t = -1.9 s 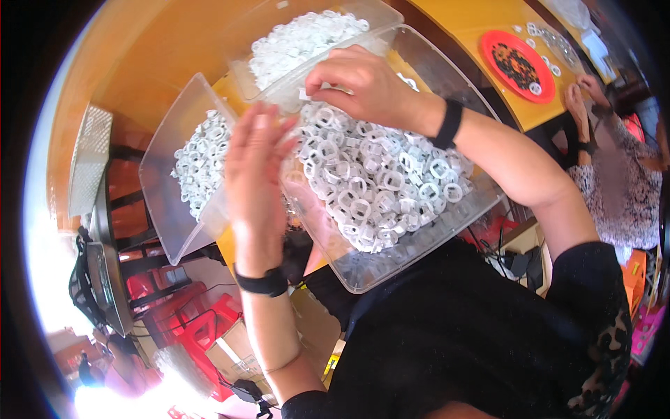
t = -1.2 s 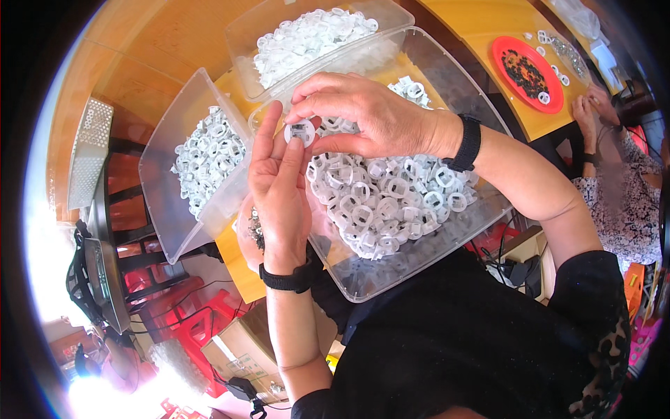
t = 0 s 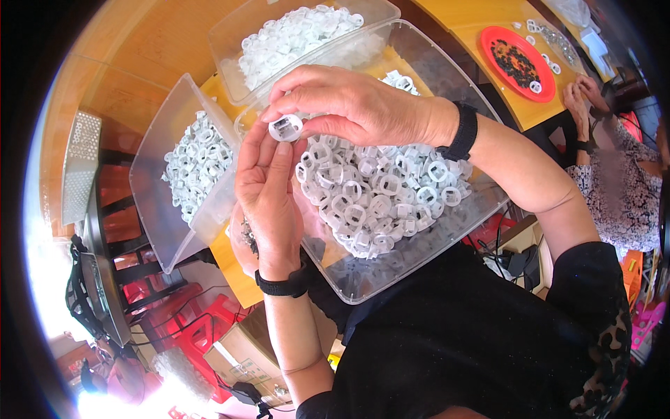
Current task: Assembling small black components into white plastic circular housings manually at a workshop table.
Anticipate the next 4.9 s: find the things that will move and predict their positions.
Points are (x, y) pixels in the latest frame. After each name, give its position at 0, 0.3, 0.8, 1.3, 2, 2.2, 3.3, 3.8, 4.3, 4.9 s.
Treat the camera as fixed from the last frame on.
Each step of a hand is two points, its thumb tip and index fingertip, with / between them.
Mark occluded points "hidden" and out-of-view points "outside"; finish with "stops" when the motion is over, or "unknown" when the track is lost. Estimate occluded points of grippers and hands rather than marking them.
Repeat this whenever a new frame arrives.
white plastic circular housing: (285, 127) (277, 140) hidden hidden hidden hidden hidden hidden hidden hidden
white plastic circular housing: hidden hidden hidden (304, 128) (290, 132) (297, 125) (298, 137) (316, 152) (305, 168) (282, 172)
white plastic circular housing: hidden hidden hidden hidden hidden hidden hidden hidden (338, 101) (284, 123)
left hand: (283, 144)/(268, 115) (275, 143)/(271, 121) (214, 154)/(205, 133) (297, 146)/(275, 124) (281, 144)/(276, 139) (295, 143)/(293, 140) (297, 153)/(286, 140) (318, 152)/(315, 146) (319, 160)/(320, 153) (295, 147)/(290, 141)
right hand: (307, 131)/(273, 118) (305, 135)/(277, 112) (348, 120)/(341, 117) (314, 128)/(302, 131) (306, 126)/(295, 124) (301, 115)/(294, 117) (307, 116)/(292, 114) (345, 85)/(338, 77) (344, 111)/(344, 100) (308, 138)/(299, 124)

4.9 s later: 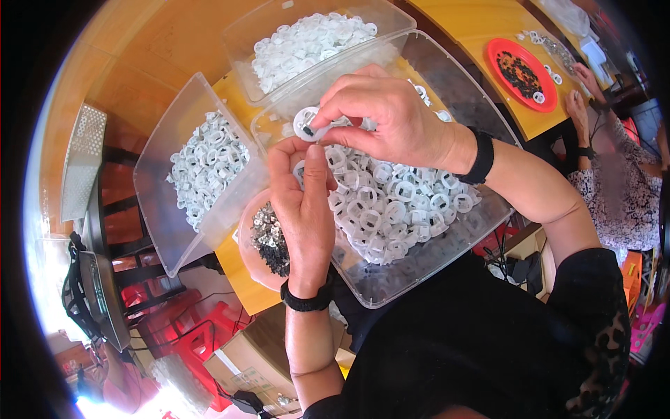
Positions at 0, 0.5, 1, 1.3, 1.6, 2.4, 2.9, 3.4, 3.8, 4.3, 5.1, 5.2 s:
white plastic circular housing: (304, 173) (296, 178) (289, 178) (296, 177) (291, 177) (287, 181) (282, 182) (283, 182) (285, 182) (293, 178) (334, 186) (335, 185)
white plastic circular housing: (309, 124) (313, 138) (324, 153) (316, 133) (313, 137) (311, 133) (308, 127) (308, 125) (309, 123) (319, 135) (327, 134) (327, 133)
left hand: (318, 148)/(312, 142) (304, 154)/(310, 161) (294, 156)/(306, 156) (310, 151)/(312, 152) (305, 152)/(311, 156) (298, 155)/(297, 141) (290, 156)/(288, 134) (288, 156)/(286, 134) (291, 156)/(287, 131) (303, 154)/(306, 150) (328, 151)/(340, 172) (328, 151)/(342, 170)
right hand: (331, 140)/(324, 125) (330, 134)/(317, 121) (333, 144)/(336, 143) (329, 124)/(329, 128) (329, 131)/(332, 134) (330, 145)/(340, 156) (329, 139)/(340, 151) (329, 134)/(338, 145) (330, 134)/(340, 145) (335, 133)/(351, 132) (340, 124)/(353, 120) (338, 121)/(350, 120)

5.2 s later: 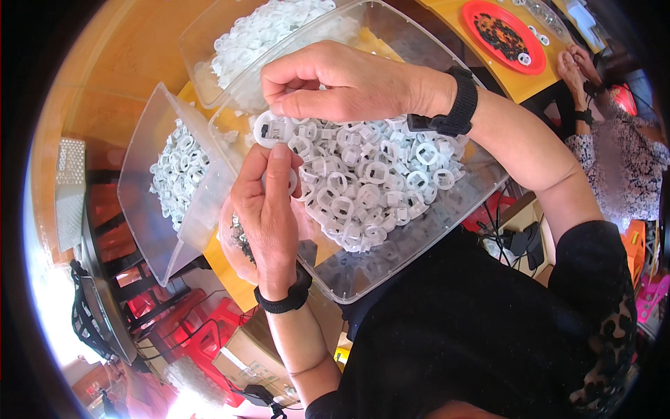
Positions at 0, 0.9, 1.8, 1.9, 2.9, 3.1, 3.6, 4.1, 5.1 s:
white plastic circular housing: (290, 181) (288, 180) hidden hidden hidden (242, 208) hidden hidden hidden
white plastic circular housing: (272, 129) (266, 128) (256, 131) (247, 142) (261, 168) (223, 180) hidden hidden hidden
left hand: (277, 147)/(297, 164) (276, 145)/(292, 163) (269, 152)/(285, 162) (254, 160)/(267, 172) (259, 160)/(274, 151) (215, 172)/(236, 159) (112, 197)/(139, 175) (255, 135)/(244, 113) (265, 138)/(256, 117)
right hand: (279, 114)/(295, 110) (269, 111)/(286, 116) (266, 114)/(277, 114) (251, 126)/(256, 124) (329, 145)/(310, 120) (338, 132)/(315, 111) (331, 102)/(311, 90) (306, 105)/(298, 100) (274, 104)/(272, 105)

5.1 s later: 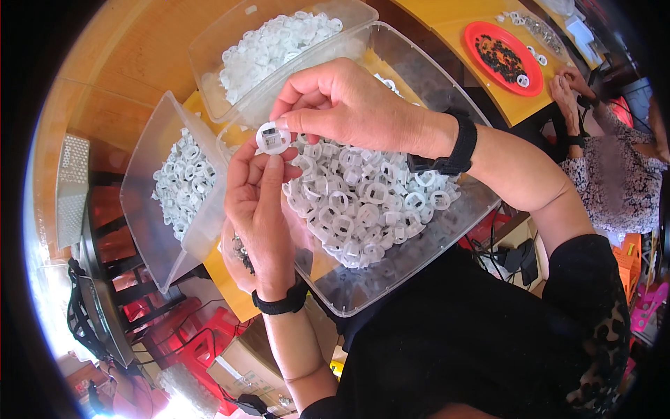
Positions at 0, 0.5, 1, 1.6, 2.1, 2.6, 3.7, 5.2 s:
white plastic circular housing: (273, 137) (285, 137) (280, 143) (279, 147) (286, 158) (268, 179) (255, 180) hidden
white plastic circular housing: hidden hidden hidden hidden hidden (301, 123) (269, 137) (263, 177)
left hand: (273, 158)/(265, 136) (291, 156)/(280, 144) (284, 156)/(280, 150) (281, 155)/(277, 149) (283, 159)/(278, 155) (256, 159)/(275, 157) (268, 155)/(274, 155) (262, 151)/(271, 144)
right hand: (284, 126)/(282, 126) (285, 117)/(281, 118) (287, 120)/(275, 116) (282, 128)/(273, 119) (339, 119)/(338, 112) (314, 123)/(311, 113) (290, 143)/(257, 118) (319, 130)/(323, 126)

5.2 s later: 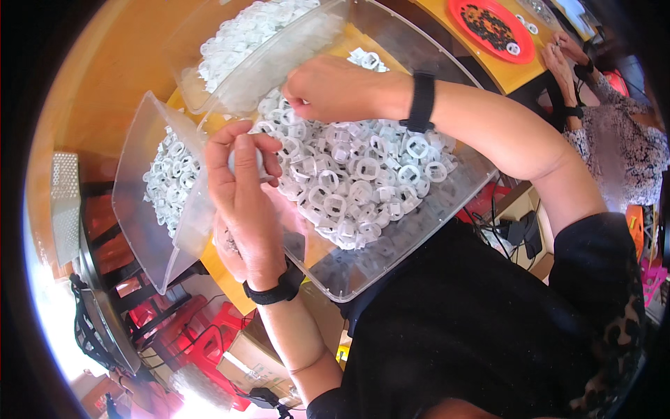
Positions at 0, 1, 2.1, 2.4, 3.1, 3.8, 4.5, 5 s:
white plastic circular housing: (246, 162) (236, 167) (240, 165) (253, 167) (268, 166) hidden hidden hidden
white plastic circular housing: hidden (239, 124) (243, 126) (247, 123) (248, 122) (158, 195) hidden hidden
left hand: (242, 136)/(252, 127) (236, 140)/(234, 127) (245, 142)/(240, 140) (251, 138)/(259, 135) (252, 137)/(281, 137) (129, 187)/(146, 169) (259, 137)/(238, 118) (260, 138)/(264, 124)
right hand: (304, 110)/(308, 105) (267, 129)/(239, 118) (267, 118)/(228, 112) (264, 104)/(226, 102) (257, 104)/(226, 92) (334, 82)/(333, 79) (281, 110)/(260, 97) (276, 112)/(251, 101)

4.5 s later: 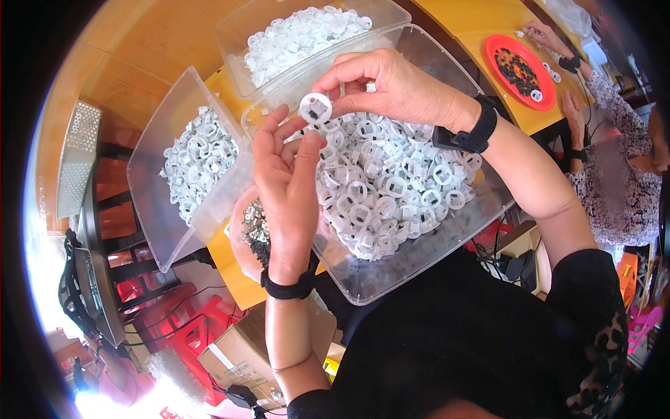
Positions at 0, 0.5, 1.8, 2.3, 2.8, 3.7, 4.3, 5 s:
white plastic circular housing: hidden hidden (392, 155) (396, 209) (401, 223) hidden hidden hidden
left hand: (312, 134)/(291, 111) (313, 134)/(316, 122) (301, 130)/(302, 123) (388, 229)/(375, 206) (384, 235)/(378, 225) (337, 232)/(333, 218) (343, 231)/(335, 215) (361, 223)/(358, 191)
right hand: (334, 114)/(316, 97) (332, 114)/(311, 98) (396, 150)/(390, 142) (404, 198)/(405, 184) (419, 211)/(401, 187) (410, 147)/(406, 133) (407, 191)/(406, 184) (428, 218)/(411, 219)

